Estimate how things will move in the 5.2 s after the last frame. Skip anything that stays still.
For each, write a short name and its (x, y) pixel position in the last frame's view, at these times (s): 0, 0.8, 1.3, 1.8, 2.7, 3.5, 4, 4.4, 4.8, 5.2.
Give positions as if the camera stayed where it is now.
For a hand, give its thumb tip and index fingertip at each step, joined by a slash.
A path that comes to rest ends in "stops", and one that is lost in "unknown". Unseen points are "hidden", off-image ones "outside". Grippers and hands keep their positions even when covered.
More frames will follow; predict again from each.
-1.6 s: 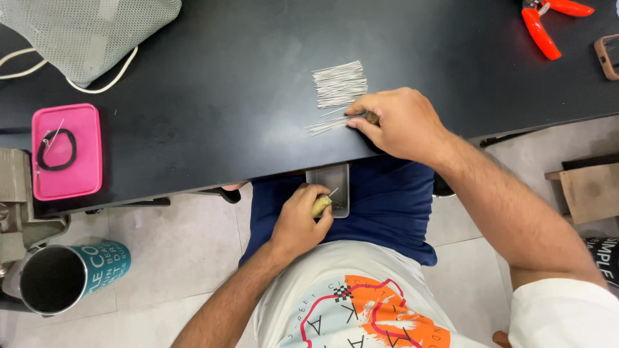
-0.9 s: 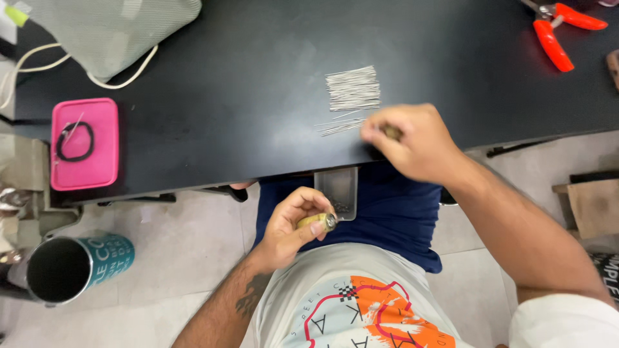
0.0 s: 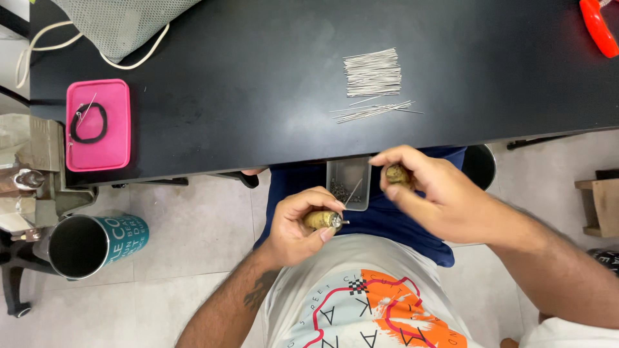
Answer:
yellowish-handled winding tool with metal collar and pin: (322, 219) (331, 215) (345, 219) hidden hidden (345, 206) (338, 202) (335, 199) (329, 211) (329, 238)
yellowish-handled twisting tool: (398, 175) (376, 209) (373, 220) (364, 205) (360, 201) (363, 201) (427, 158) (400, 112) (413, 126) (405, 166)
thin silver wire piece: (354, 190) (354, 210) (353, 214) (352, 218) hidden hidden hidden hidden hidden hidden
left hand: (336, 233)/(340, 211) (346, 220)/(347, 205) (354, 224)/(352, 207) (337, 202)/(355, 195) (338, 200)/(349, 189) (345, 203)/(356, 178) (348, 188)/(349, 178) (343, 199)/(346, 185) (336, 207)/(340, 188) (342, 253)/(355, 232)
right hand: (383, 197)/(373, 168) (380, 216)/(387, 207) (370, 202)/(381, 229) (370, 209)/(370, 201) (361, 213)/(364, 192) (362, 195)/(366, 208) (422, 165)/(403, 151) (383, 113)/(385, 110) (386, 120)/(384, 117) (369, 217)/(374, 220)

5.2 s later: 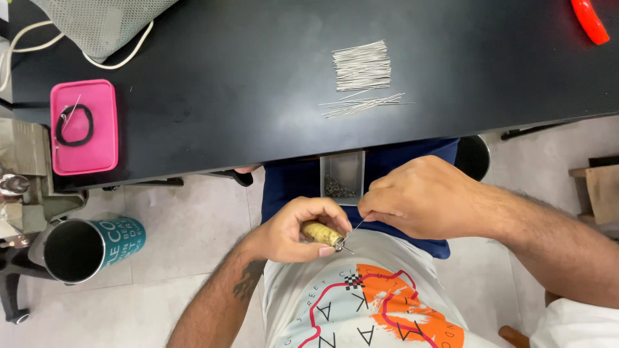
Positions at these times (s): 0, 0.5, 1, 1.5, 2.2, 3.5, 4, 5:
yellowish-handled winding tool with metal collar and pin: (323, 234) (328, 234) (314, 206) (324, 211) (340, 212) hidden (336, 197) (331, 191)
yellowish-handled twisting tool: (397, 159) (388, 208) (373, 187) (363, 205) (369, 212) (362, 200) (364, 199) (397, 105)
thin silver wire piece: (356, 227) (361, 229) (344, 196) (346, 195) (348, 192) hidden hidden hidden
left hand: (336, 248)/(348, 226) (342, 250)/(354, 233) (328, 214)/(333, 199) (338, 215)/(343, 200) (343, 220)/(357, 210) (333, 198)/(351, 175) (334, 196)/(357, 179) (339, 194)/(339, 175)
right hand: (362, 212)/(367, 214) (367, 224)/(379, 223) (368, 198)/(363, 182) (370, 211)/(373, 199) (368, 178)/(386, 230) (364, 184)/(371, 204) (361, 180)/(366, 214) (381, 110)/(380, 105)

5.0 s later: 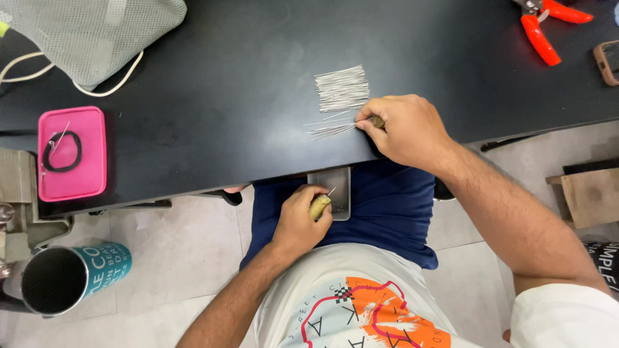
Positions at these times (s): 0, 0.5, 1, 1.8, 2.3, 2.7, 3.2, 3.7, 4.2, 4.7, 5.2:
yellowish-handled winding tool with metal collar and pin: (319, 205) (313, 223) (314, 245) (306, 223) (315, 227) (329, 230) hidden hidden hidden (325, 213) (336, 207)
yellowish-handled twisting tool: (376, 121) (387, 127) (377, 156) (361, 208) (350, 223) (355, 228) (342, 213) (342, 213) (348, 212) (352, 215) (384, 180)
thin silver wire piece: hidden hidden (338, 242) (329, 208) (330, 217) (330, 224) (331, 233) hidden hidden hidden hidden
left hand: (327, 207)/(326, 188) (320, 220)/(321, 197) (326, 260)/(337, 236) (325, 229)/(322, 212) (331, 228)/(331, 215) (338, 235)/(336, 217) (317, 214)/(330, 203) (317, 208)/(329, 193) (319, 210)/(333, 186) (325, 211)/(345, 196) (338, 209)/(337, 201)
right hand: (362, 126)/(361, 121) (367, 129)/(366, 124) (344, 228)/(345, 229) (353, 216)/(351, 204) (361, 224)/(361, 220) (353, 206)/(365, 244) (346, 214)/(350, 208) (346, 212)/(348, 199) (345, 203)/(352, 211) (348, 195)/(356, 227) (382, 180)/(368, 165)

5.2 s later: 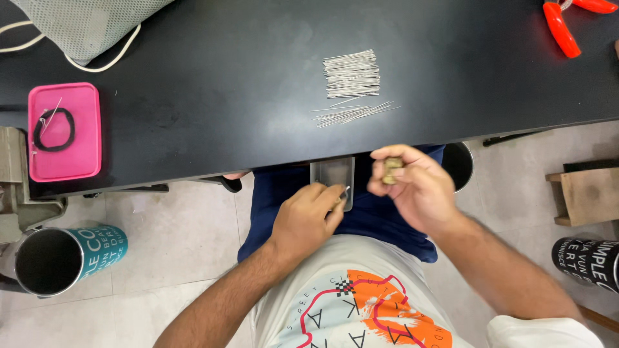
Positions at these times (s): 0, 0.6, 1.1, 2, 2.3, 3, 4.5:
yellowish-handled winding tool with metal collar and pin: (340, 197) (321, 204) (310, 231) (308, 209) (314, 212) (344, 220) hidden
yellowish-handled twisting tool: (392, 171) (380, 111) (374, 140) (362, 202) (361, 203) (365, 217) (353, 203)
thin silver wire piece: hidden hidden (342, 222) (328, 194) (335, 199) (345, 201) hidden
left hand: (343, 199)/(342, 191) (332, 204)/(334, 190) (317, 236)/(327, 216) (323, 212)/(320, 196) (330, 215)/(329, 199) (344, 228)/(342, 210) (327, 200)/(341, 174)
right hand: (389, 171)/(376, 155) (366, 112)/(366, 111) (357, 199)/(356, 203) (356, 215)/(358, 202) (364, 212)/(370, 193) (363, 188)/(378, 238) (353, 192)/(360, 206)

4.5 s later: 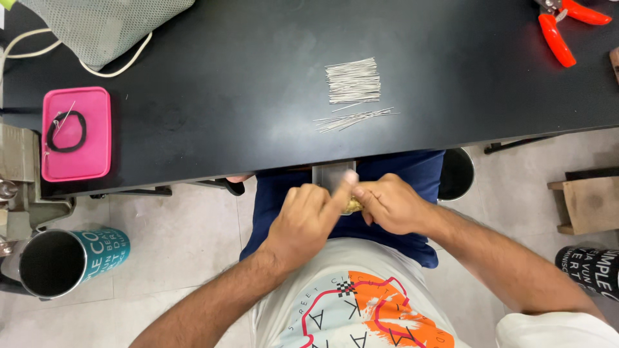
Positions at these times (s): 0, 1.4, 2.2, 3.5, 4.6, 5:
yellowish-handled winding tool with metal collar and pin: hidden (327, 196) (321, 231) (319, 217) hidden hidden
yellowish-handled twisting tool: (353, 205) (385, 118) hidden (365, 210) (351, 215) (351, 206)
thin silver wire piece: hidden hidden (344, 231) (343, 208) (342, 219) (342, 223)
left hand: (328, 200)/(341, 175) (333, 199)/(328, 168) (329, 237)/(336, 221) (336, 223)/(338, 208) (328, 206)/(350, 184) (328, 204)/(338, 199)
right hand: (353, 193)/(360, 208) (369, 122)/(366, 106) (354, 221)/(350, 222) (365, 221)/(371, 201) (353, 215)/(357, 202) (355, 212)/(354, 198)

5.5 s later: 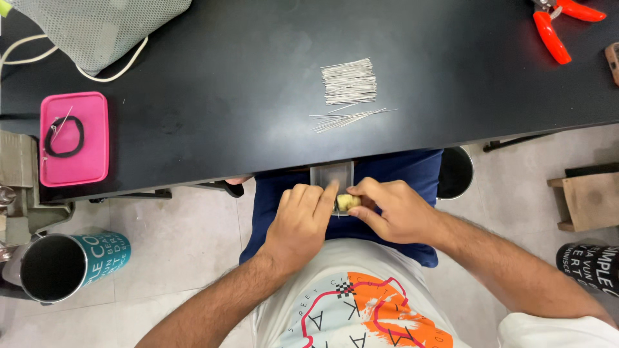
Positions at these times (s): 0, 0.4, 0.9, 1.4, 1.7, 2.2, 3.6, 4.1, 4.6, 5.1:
yellowish-handled winding tool with metal collar and pin: hidden hidden (331, 213) (328, 195) (320, 207) (306, 238) (317, 221) (327, 223) hidden hidden
yellowish-handled twisting tool: (348, 202) (348, 204) (360, 191) (385, 128) (378, 114) hidden (356, 217) (360, 222) (352, 215) (349, 211)
thin silver wire piece: hidden hidden hidden hidden hidden (342, 228) (338, 217) (340, 212) hidden hidden
left hand: (326, 202)/(337, 191) (325, 201)/(336, 192) (344, 214)/(337, 190) (336, 199)/(330, 167) (331, 207)/(330, 192) (316, 245)/(326, 227) (333, 227)/(335, 211) (340, 225)/(335, 220) (328, 212)/(347, 191) (329, 207)/(346, 184)
right hand: (352, 206)/(353, 194) (347, 214)/(351, 196) (355, 196)/(349, 185) (369, 128)/(368, 116) (363, 115)/(366, 113) (355, 206)/(353, 209) (365, 218)/(365, 213) (357, 193)/(381, 237) (351, 211)/(359, 208) (351, 207)/(355, 202)

